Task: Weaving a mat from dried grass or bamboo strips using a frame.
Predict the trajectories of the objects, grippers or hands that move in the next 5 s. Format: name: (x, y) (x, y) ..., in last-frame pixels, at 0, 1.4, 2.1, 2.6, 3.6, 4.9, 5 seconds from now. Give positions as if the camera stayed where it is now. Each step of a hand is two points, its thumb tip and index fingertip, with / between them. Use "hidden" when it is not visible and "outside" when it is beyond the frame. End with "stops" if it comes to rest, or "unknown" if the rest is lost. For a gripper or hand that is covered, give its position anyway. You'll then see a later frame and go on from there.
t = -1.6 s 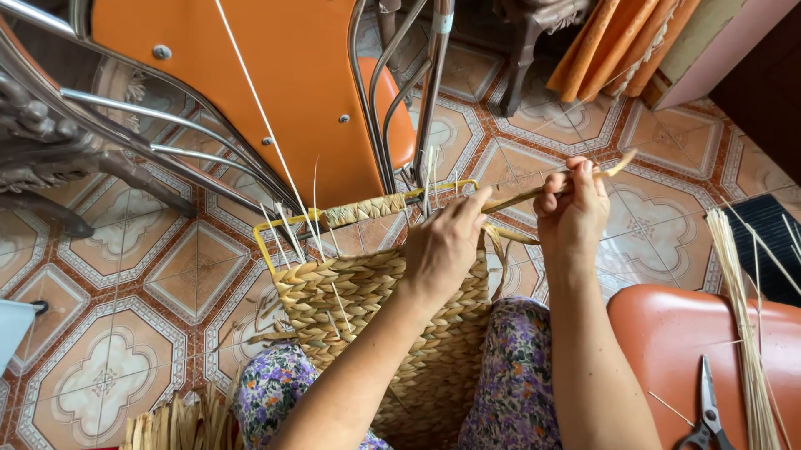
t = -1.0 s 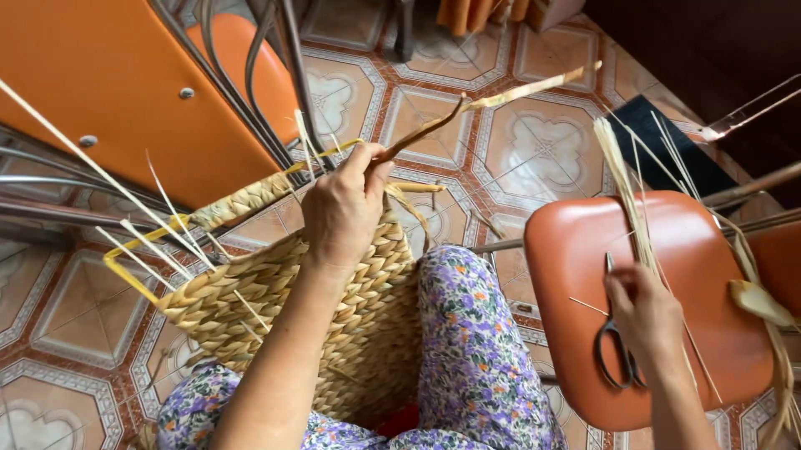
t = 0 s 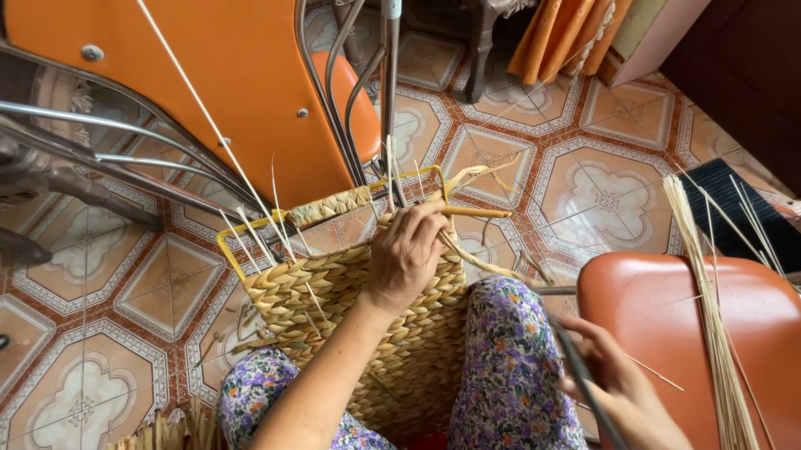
black-handled scissors: (576, 365) (480, 285) (602, 298) (670, 365) stops
long dried grass strand: (473, 172) (455, 182) (458, 185) (459, 188) (371, 257) (478, 290) (480, 290)
left hand: (443, 228)/(441, 222) (436, 239)/(438, 225) (431, 237)/(434, 219) (430, 227)/(437, 212) (442, 195)/(445, 192) (423, 199)/(425, 180) (422, 196)/(422, 180)
right hand: (569, 371)/(577, 318) (488, 297)/(485, 266) (602, 309)/(607, 279) (619, 282)/(623, 255) (464, 237)/(463, 227) (445, 199)/(438, 186) (445, 199)/(435, 188)

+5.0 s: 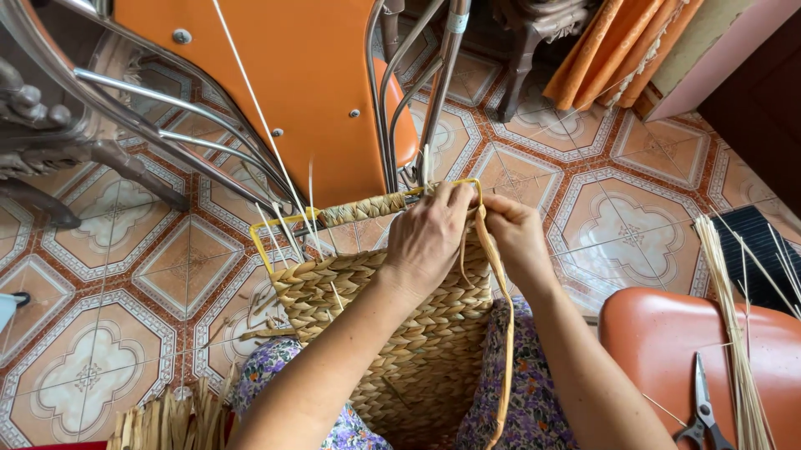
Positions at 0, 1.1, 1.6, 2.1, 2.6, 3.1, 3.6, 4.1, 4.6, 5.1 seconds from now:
long dried grass strand: (507, 306) (387, 253) (451, 327) (416, 368) (366, 251) (399, 249) (325, 273) (385, 281) (326, 276) (321, 285)
left hand: (461, 207)/(464, 191) (371, 298)/(377, 301) (397, 370)/(401, 390) (467, 225)/(462, 220) (429, 232)/(419, 230) (412, 242)/(422, 244) (437, 215)/(447, 214) (427, 250)/(433, 230) (392, 232)/(381, 234) (417, 242)/(410, 238)
right hand: (479, 212)/(471, 200) (484, 235)/(480, 204) (474, 215)/(472, 204) (481, 206)/(477, 201) (461, 215)/(458, 210) (467, 224)/(458, 204) (455, 216)/(456, 208) (446, 214)/(440, 207) (445, 215)/(448, 206) (443, 227)/(437, 209)

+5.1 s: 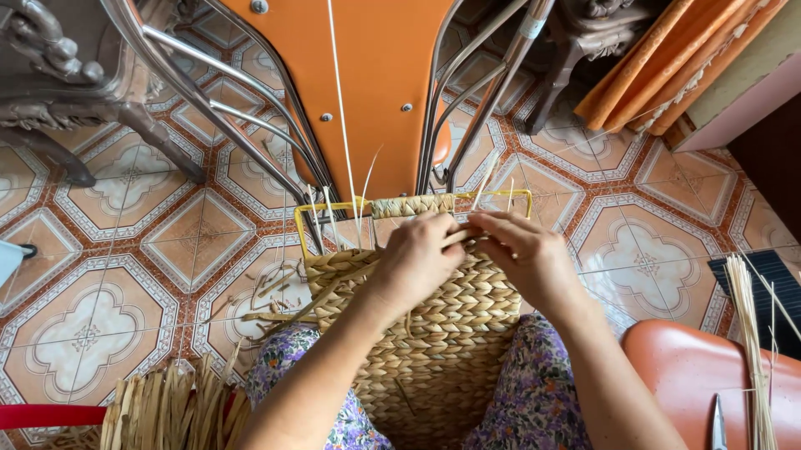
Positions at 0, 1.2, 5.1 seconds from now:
woven mat on yellow wire frame: (413, 316) (413, 318) (420, 278)
long dried grass strand: (357, 270) (330, 291) (371, 252)
left hand: (456, 240)/(450, 235) (451, 233)/(434, 212) (78, 272)/(89, 256)
right hand: (491, 228)/(488, 209) (470, 229)/(466, 214) (488, 193)/(487, 193)

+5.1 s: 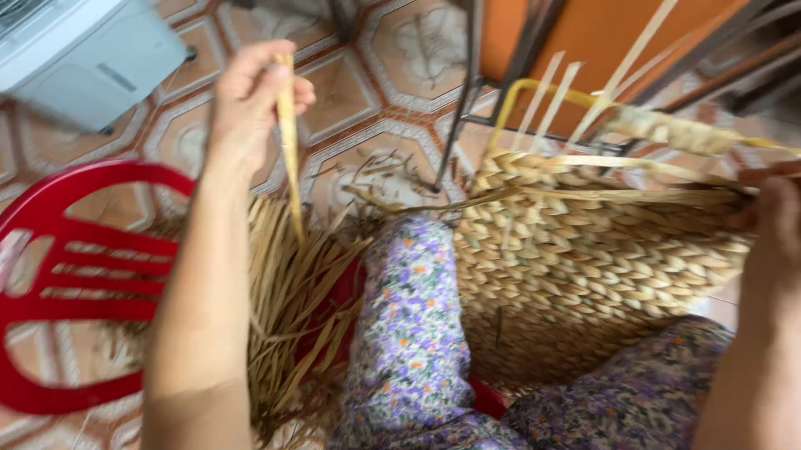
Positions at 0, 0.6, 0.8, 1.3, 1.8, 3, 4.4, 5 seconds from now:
woven mat on yellow wire frame: (595, 244) (574, 291) (572, 291) (569, 288) (564, 285) (571, 281) (566, 278) (546, 284)
long dried grass strand: (551, 194) (513, 225) (519, 223) (501, 215) hidden hidden hidden hidden
added dried grass strand: (288, 138) (569, 201) (572, 193) (552, 195) (561, 179) (568, 156) (636, 311) (574, 265)
left hand: (289, 80)/(301, 70) (723, 236)/(723, 224) (711, 221)/(708, 212) (679, 200)/(659, 209) (656, 209)/(668, 199) (657, 205)/(646, 199) (711, 227)/(717, 205) (650, 218)/(646, 205)
right hand: (758, 187)/(764, 186) (733, 245)/(743, 241) (718, 260)/(729, 254) (713, 241)/(728, 238) (721, 194)/(730, 201) (692, 230)/(706, 190) (667, 208)/(645, 186) (628, 220)/(616, 219)

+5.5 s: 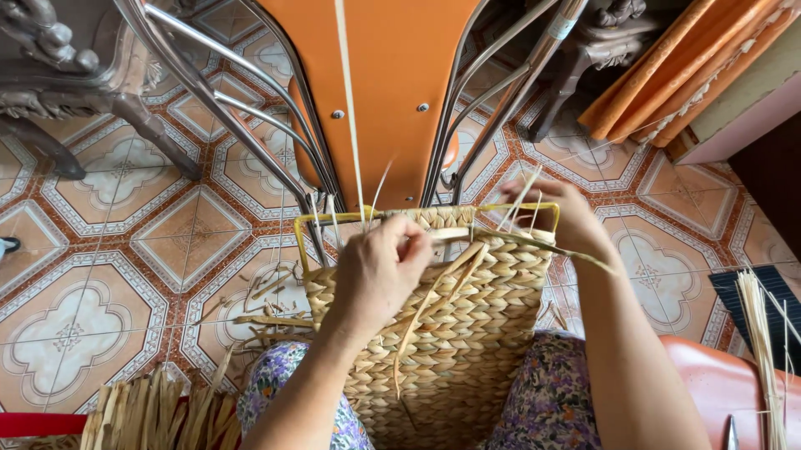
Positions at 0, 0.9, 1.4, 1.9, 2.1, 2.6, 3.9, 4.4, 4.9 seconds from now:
woven mat on yellow wire frame: (419, 325) (435, 322) (426, 326) (425, 321) stops
added dried grass strand: (444, 235) (396, 223) (337, 230) (619, 252) (548, 316) (605, 250) (577, 276) (551, 294) (557, 272)
left hand: (431, 242)/(427, 250) (320, 200)/(326, 235) (262, 216)/(260, 229) (458, 239)/(444, 230) (443, 239)/(435, 235) (481, 264)/(464, 236) (461, 235)/(464, 220) (485, 231)/(470, 226) (478, 221)/(463, 224)
right hand: (510, 205)/(503, 201) (549, 208)/(552, 200) (496, 233)/(491, 213) (497, 217)/(485, 210) (487, 231)/(469, 217) (486, 218)/(483, 214) (564, 207)/(556, 196) (491, 232)/(464, 217) (507, 206)/(504, 208)

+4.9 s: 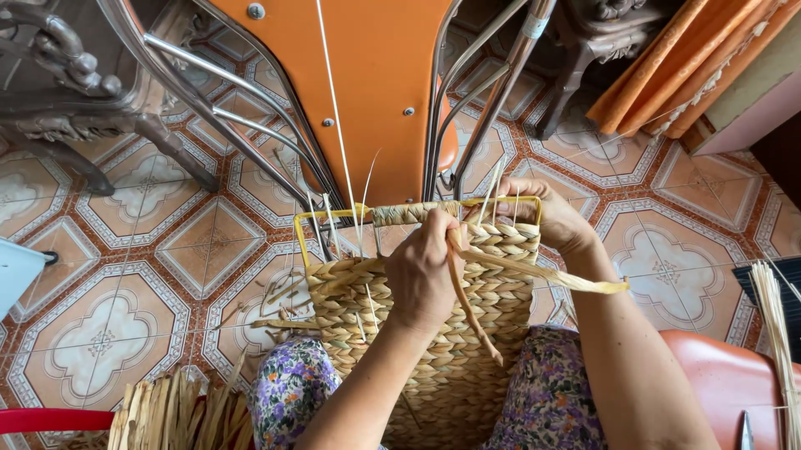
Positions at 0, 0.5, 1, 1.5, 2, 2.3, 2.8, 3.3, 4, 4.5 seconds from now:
added dried grass strand: (544, 273) (554, 240) (552, 274) (573, 345) (584, 338) (583, 324) (474, 327) (487, 306) (633, 248) (563, 235)
left hand: (464, 225)/(451, 228) (472, 223)/(473, 211) (463, 221)/(451, 225) (463, 232)/(458, 224) (469, 243)/(461, 224) (467, 240)/(465, 228) (459, 236)/(450, 227) (462, 231)/(458, 217) (475, 226)/(479, 217) (473, 221)/(474, 208)
right hand: (497, 209)/(494, 211) (504, 205)/(494, 207) (574, 158)/(566, 156) (470, 238)/(461, 213) (483, 229)/(492, 213) (474, 255)/(483, 228) (452, 195)/(480, 189) (513, 271)/(500, 247) (542, 223)/(541, 219) (490, 228)/(490, 214)

